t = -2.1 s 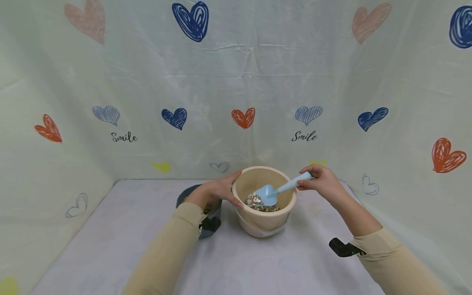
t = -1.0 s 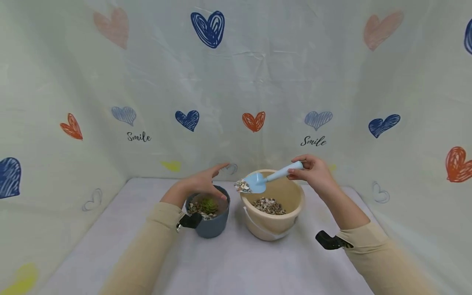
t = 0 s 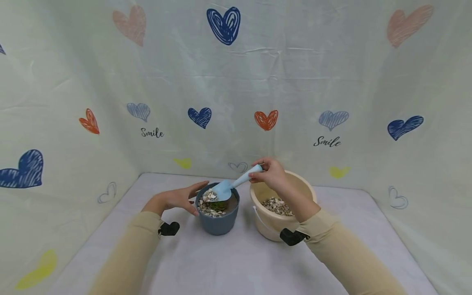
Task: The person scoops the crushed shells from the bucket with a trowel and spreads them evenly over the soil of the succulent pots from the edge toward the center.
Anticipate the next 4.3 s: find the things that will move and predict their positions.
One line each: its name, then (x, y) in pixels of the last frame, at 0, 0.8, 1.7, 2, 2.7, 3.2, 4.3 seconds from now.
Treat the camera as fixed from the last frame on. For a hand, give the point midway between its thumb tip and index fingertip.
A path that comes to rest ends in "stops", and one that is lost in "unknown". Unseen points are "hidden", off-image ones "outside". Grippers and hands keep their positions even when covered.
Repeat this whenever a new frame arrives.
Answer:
light blue plastic trowel: (233, 184) (225, 184) (229, 184) (229, 184) (230, 183) (232, 187) (293, 183)
right hand: (249, 170) (236, 168) (236, 168) (234, 168) (235, 168) (239, 173) (312, 170)

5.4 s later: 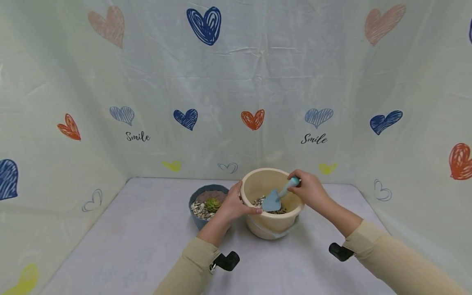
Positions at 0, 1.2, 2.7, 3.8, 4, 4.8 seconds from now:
light blue plastic trowel: (280, 196) (273, 201) (278, 196) (275, 180) (264, 180) (228, 185)
left hand: (254, 196) (254, 196) (248, 197) (218, 184) (208, 184) (194, 198)
right hand: (287, 185) (281, 196) (299, 186) (299, 168) (287, 167) (245, 170)

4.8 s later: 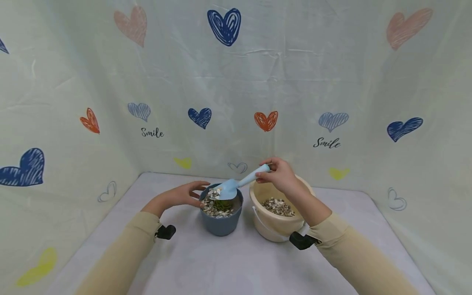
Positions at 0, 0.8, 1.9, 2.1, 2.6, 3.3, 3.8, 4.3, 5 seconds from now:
light blue plastic trowel: (239, 184) (234, 184) (231, 184) (231, 184) (233, 184) (232, 184) (231, 184) (230, 189) (268, 182)
left hand: (204, 196) (210, 200) (211, 201) (211, 202) (212, 203) (212, 204) (213, 205) (213, 205) (210, 195)
right hand: (256, 170) (247, 169) (240, 169) (241, 169) (242, 169) (237, 171) (235, 173) (235, 178) (284, 174)

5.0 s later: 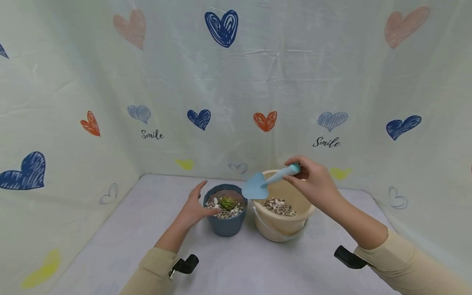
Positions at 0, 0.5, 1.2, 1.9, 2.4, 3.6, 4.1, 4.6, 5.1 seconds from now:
light blue plastic trowel: (268, 182) (293, 189) (295, 196) (291, 193) (284, 197) (285, 203) (288, 201) (293, 198) (291, 189)
left hand: (210, 196) (242, 190) (258, 194) (256, 194) (256, 194) (256, 195) (255, 195) (251, 191) (221, 180)
right hand: (283, 174) (309, 181) (305, 187) (300, 188) (291, 197) (297, 194) (309, 193) (317, 191) (316, 182)

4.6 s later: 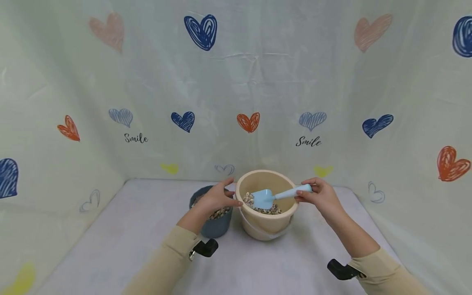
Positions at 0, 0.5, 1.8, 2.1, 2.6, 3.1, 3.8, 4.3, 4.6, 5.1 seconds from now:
light blue plastic trowel: (277, 197) (274, 188) (223, 188) (222, 187) (222, 186) (223, 185) (225, 184) (224, 185) (227, 184) (250, 177)
left hand: (236, 191) (207, 182) (199, 202) (199, 202) (200, 203) (201, 204) (201, 205) stops
right hand: (299, 189) (298, 180) (237, 173) (235, 173) (234, 172) (235, 171) (235, 170) (233, 169) (238, 167) (266, 164)

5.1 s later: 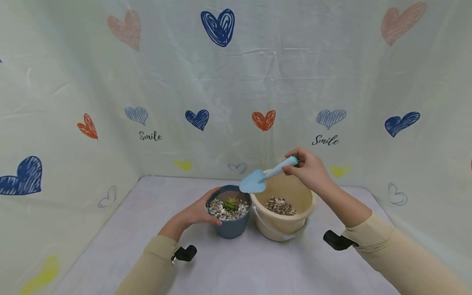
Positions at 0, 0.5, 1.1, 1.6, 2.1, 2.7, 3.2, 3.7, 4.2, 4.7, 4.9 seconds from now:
light blue plastic trowel: (265, 176) (290, 174) (297, 190) (296, 192) (296, 194) (301, 196) (296, 196) (281, 200) (282, 202) (284, 201) (285, 200)
blue-gray succulent pot: (229, 212) (229, 212) (209, 208) stops
left hand: (218, 206) (219, 206) (198, 203) (196, 201) (223, 187) (257, 195) (257, 195) (257, 195) (259, 195) (258, 195) (255, 195)
right hand: (283, 163) (314, 163) (317, 179) (314, 182) (312, 186) (307, 187) (303, 190) (291, 197) (292, 197) (299, 193) (303, 192)

